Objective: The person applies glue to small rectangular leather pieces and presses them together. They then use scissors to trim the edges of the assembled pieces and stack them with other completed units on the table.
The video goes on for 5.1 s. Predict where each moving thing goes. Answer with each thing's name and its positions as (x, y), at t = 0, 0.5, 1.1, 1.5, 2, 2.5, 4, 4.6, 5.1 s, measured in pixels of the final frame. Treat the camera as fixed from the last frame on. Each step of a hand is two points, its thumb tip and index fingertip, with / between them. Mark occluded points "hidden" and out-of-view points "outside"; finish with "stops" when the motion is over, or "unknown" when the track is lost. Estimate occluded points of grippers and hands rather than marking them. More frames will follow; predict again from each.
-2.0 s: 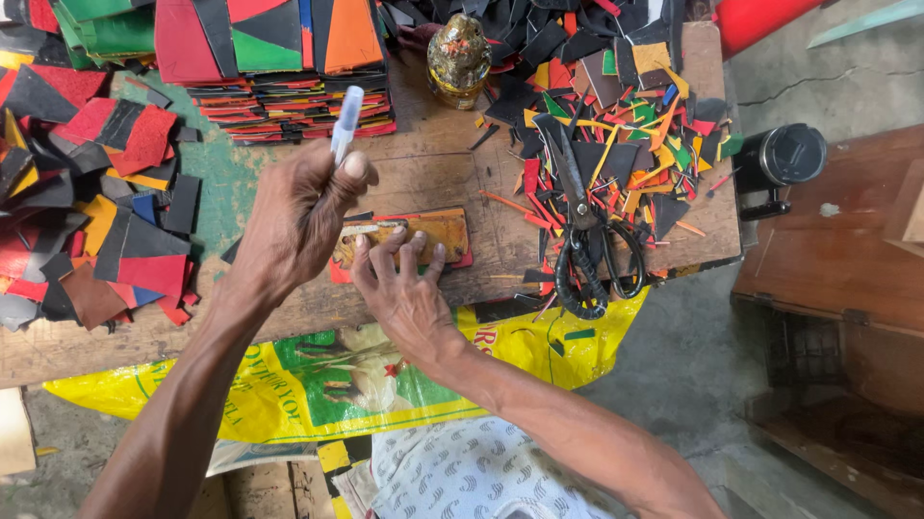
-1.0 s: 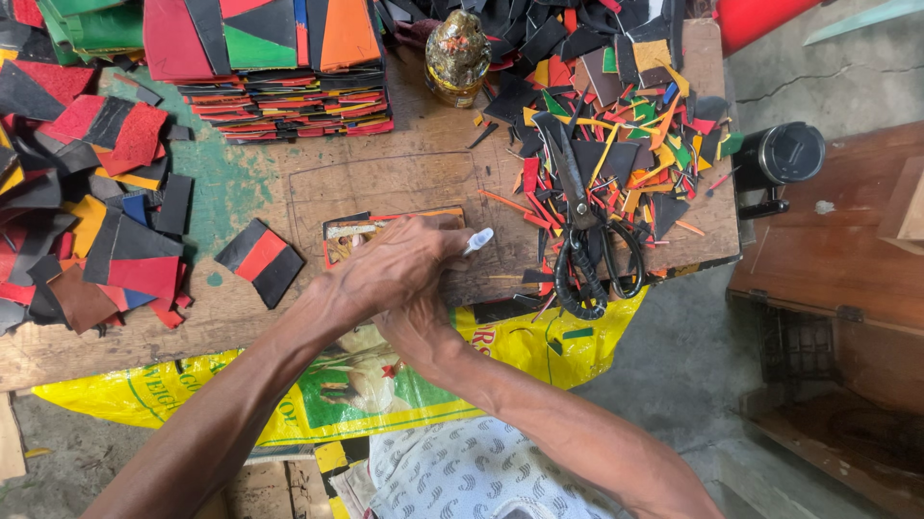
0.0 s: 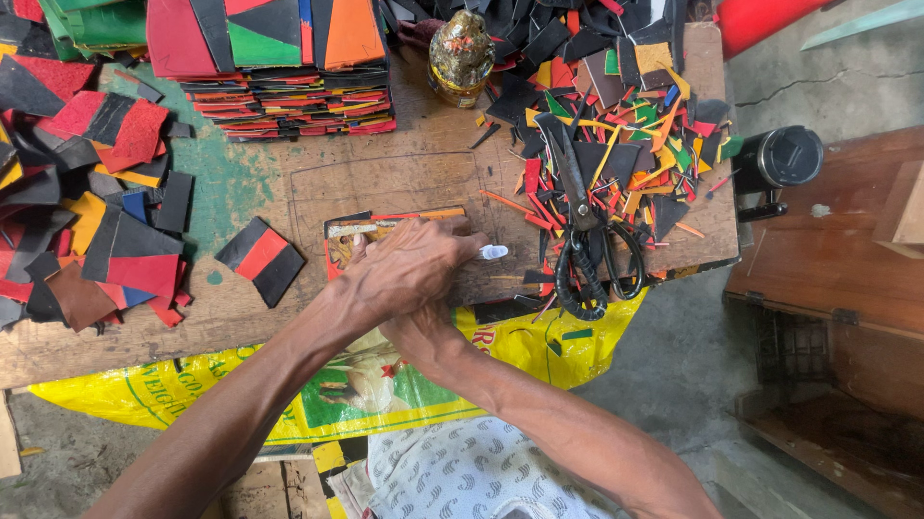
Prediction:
white and blue pen: (488, 252) (489, 248) (460, 180) (475, 186) (478, 187) (427, 204) (475, 234) (314, 223) (288, 220)
worn yellow-brown template: (358, 236) (359, 236) (350, 241) (346, 239) (346, 238) (442, 234) (354, 253) (425, 239) (412, 244)
left hand: (446, 259)/(475, 249) (452, 254)/(480, 246) (451, 213)/(472, 198) (453, 226)/(467, 205) (451, 224)/(469, 194) (423, 232)/(428, 217) (432, 245)/(438, 225) (342, 229)/(352, 216) (314, 228)/(313, 216)
right hand: (373, 291)/(371, 257) (377, 295)/(373, 260) (386, 299)/(377, 277) (382, 294)/(369, 259) (384, 294)/(372, 262) (390, 296)/(379, 260) (386, 295)/(371, 253) (393, 296)/(360, 245) (391, 294)/(357, 248)

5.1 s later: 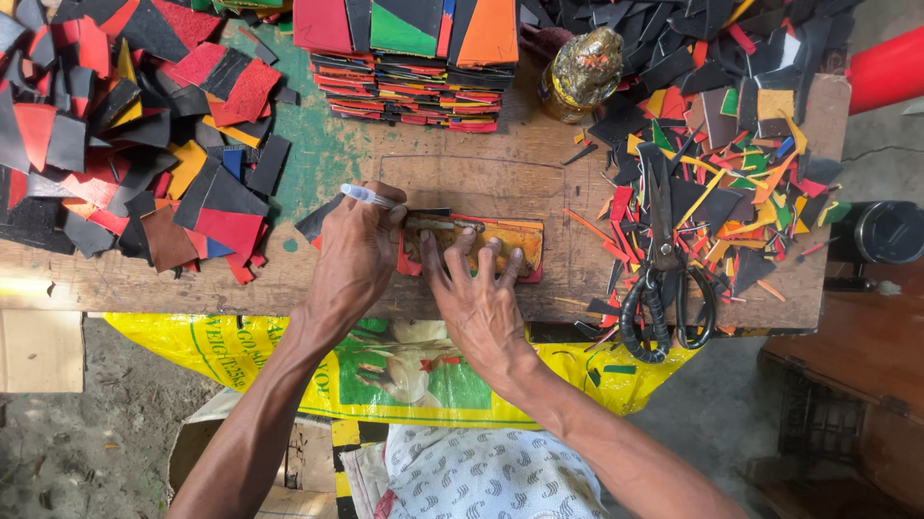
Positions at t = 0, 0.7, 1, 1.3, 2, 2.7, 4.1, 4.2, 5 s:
white and blue pen: (372, 198) (366, 279) (366, 294) (372, 293) (355, 288) (365, 275) (379, 264) (396, 260) (394, 261)
worn yellow-brown template: (484, 239) (478, 241) (475, 244) (474, 243) (472, 245) (470, 246) (454, 245) stops
left hand: (395, 209)/(397, 197) (392, 242)/(395, 220) (381, 258)/(393, 235) (386, 264)/(396, 240) (379, 263)/(385, 244) (383, 274)/(387, 257) (396, 276)/(399, 265) (405, 278)/(408, 267) (406, 280)/(413, 268)
right hand: (453, 286)/(430, 235) (454, 290)/(430, 236) (452, 291)/(428, 237) (452, 291)/(426, 236) (453, 293)/(425, 236) (455, 293)/(428, 237) (471, 279)/(424, 241) stops

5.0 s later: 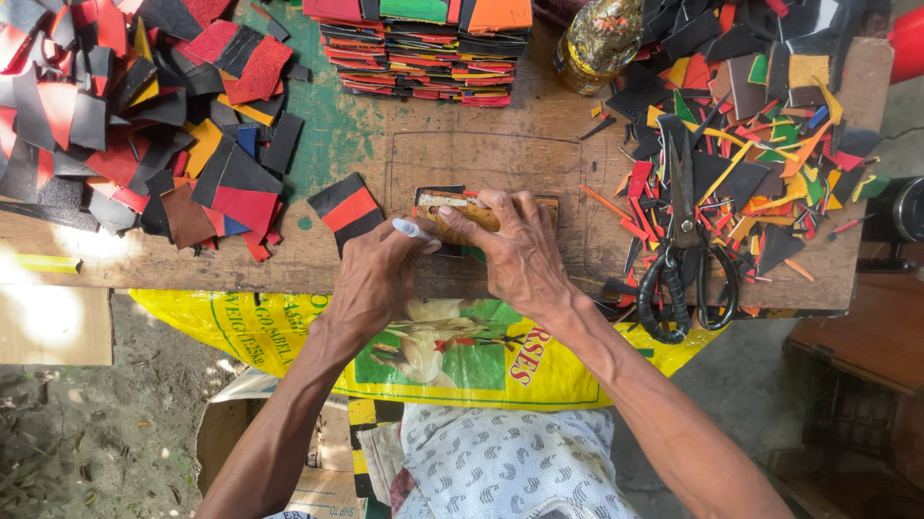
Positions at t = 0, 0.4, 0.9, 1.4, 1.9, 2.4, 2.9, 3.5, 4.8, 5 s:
white and blue pen: (411, 231) (449, 235) (433, 229) (513, 248) (528, 255) (519, 246) (401, 264) (493, 281) (309, 177) (308, 183)
worn yellow-brown template: (474, 215) (476, 213) (467, 221) (456, 216) (455, 219) (454, 213) (474, 222) (478, 217) (478, 208) (573, 175)
left hand: (423, 250)/(430, 237) (450, 250)/(450, 240) (446, 249)/(454, 239) (493, 271)/(517, 250) (520, 275)/(539, 248) (511, 272)/(536, 244) (465, 253)/(469, 247) (533, 271)/(535, 259) (306, 242)/(275, 229) (284, 239)/(261, 228)
right hand: (493, 247)/(443, 215) (482, 243)/(450, 208) (509, 240)/(480, 228) (531, 244)/(486, 200) (529, 252)/(489, 198) (524, 244)/(492, 197) (550, 233)/(494, 193) (551, 234)/(493, 192) (508, 243)/(503, 208) (561, 214)/(571, 176)

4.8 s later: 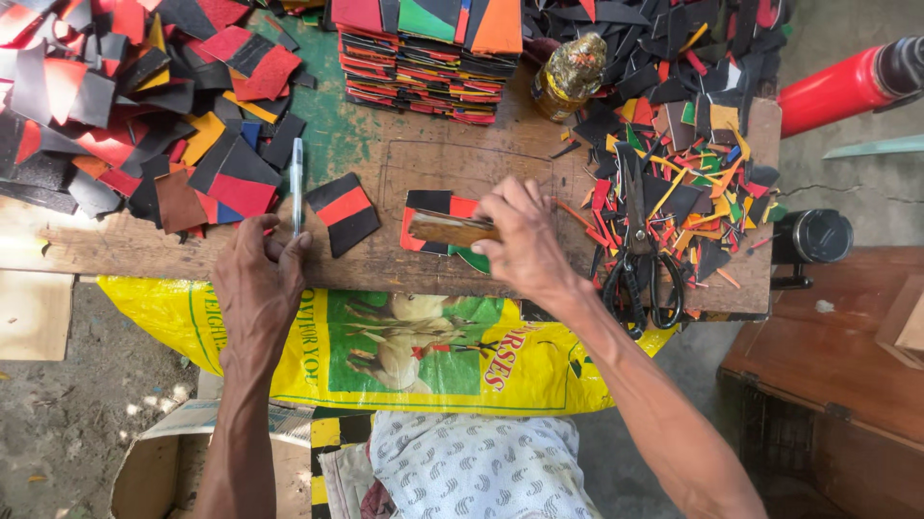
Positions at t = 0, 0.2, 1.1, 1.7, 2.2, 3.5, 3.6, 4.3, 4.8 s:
worn yellow-brown template: (455, 229) (538, 202) (579, 198) stops
large black scissors: (640, 239) (640, 239) (647, 244) (679, 279) (652, 311) (479, 350) (479, 351) (485, 350) (494, 346)
black and orange-red leather piece: (426, 216) (426, 216) (443, 227) (413, 249) (412, 267) (441, 274) (441, 274) (448, 273) (459, 273)
left hand: (304, 238)/(276, 224) (287, 231)/(266, 220) (434, 233)/(429, 189) (408, 257)/(397, 231) (427, 268)/(390, 226) (443, 276)/(435, 247) (444, 274)/(436, 245) (450, 277)/(441, 247) (465, 276)/(455, 247)
right hand: (487, 248)/(485, 215) (534, 219)/(541, 190) (632, 298)/(651, 265) (682, 324)/(678, 290) (659, 384)/(628, 339) (437, 380)/(465, 358) (436, 380)/(464, 358) (467, 372)/(475, 371) (468, 374)/(482, 378)

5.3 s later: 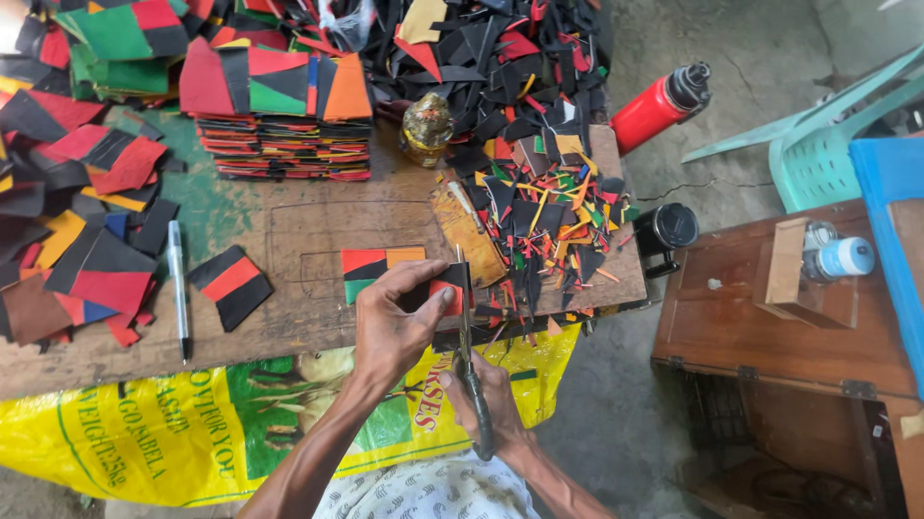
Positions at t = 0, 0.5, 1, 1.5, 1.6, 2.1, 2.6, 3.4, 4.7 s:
large black scissors: (466, 355) (523, 322) (526, 320) (523, 297) (523, 302) (515, 308) (457, 364) (404, 372) (473, 338)
black and orange-red leather piece: (440, 291) (420, 257) (216, 71) (205, 73) stops
red, black and green leather piece: (362, 272) (362, 272) (362, 272) (362, 272) (362, 272) (368, 280) (341, 281) (369, 296) (446, 278)
left hand: (446, 294)/(441, 264) (418, 254)/(399, 191) (191, 24)/(193, 13) (157, 8)/outside (177, 69)/(180, 35) (356, 286)/(346, 258) (334, 297)/(323, 273) (365, 312)/(346, 278) (457, 283)/(451, 242)
right hand: (443, 375)/(452, 376) (488, 349)/(493, 367) (496, 326)/(497, 330) (496, 330)/(497, 334) (492, 323)/(497, 336) (487, 325)/(493, 339) (431, 403)/(439, 386) (370, 413)/(387, 384) (444, 358)/(448, 380)

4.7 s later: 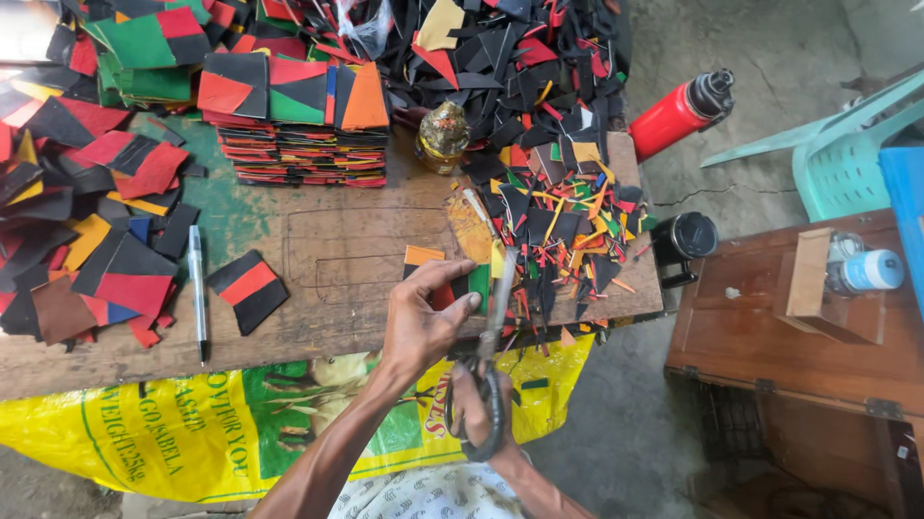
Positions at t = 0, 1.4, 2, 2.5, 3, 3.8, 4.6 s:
large black scissors: (488, 350) (561, 281) (556, 293) (474, 376) (444, 380) (447, 371) (452, 374)
red, black and green leather piece: (462, 290) (298, 95) stops
orange, black and crimson leather piece: (423, 259) (423, 259) (432, 281) (397, 279) (399, 300) (406, 306) (409, 306)
left hand: (473, 296)/(468, 255) (296, 95)/(293, 54) (426, 282)/(424, 248) (404, 290)/(395, 270) (410, 308)/(395, 283) (416, 313)/(401, 288) (418, 314)/(405, 288)
right hand: (458, 370)/(461, 392) (534, 304)/(538, 319) (527, 308)/(535, 321) (441, 420)/(448, 392) (408, 417)/(427, 391) (417, 404)/(430, 393) (435, 402)/(440, 410)

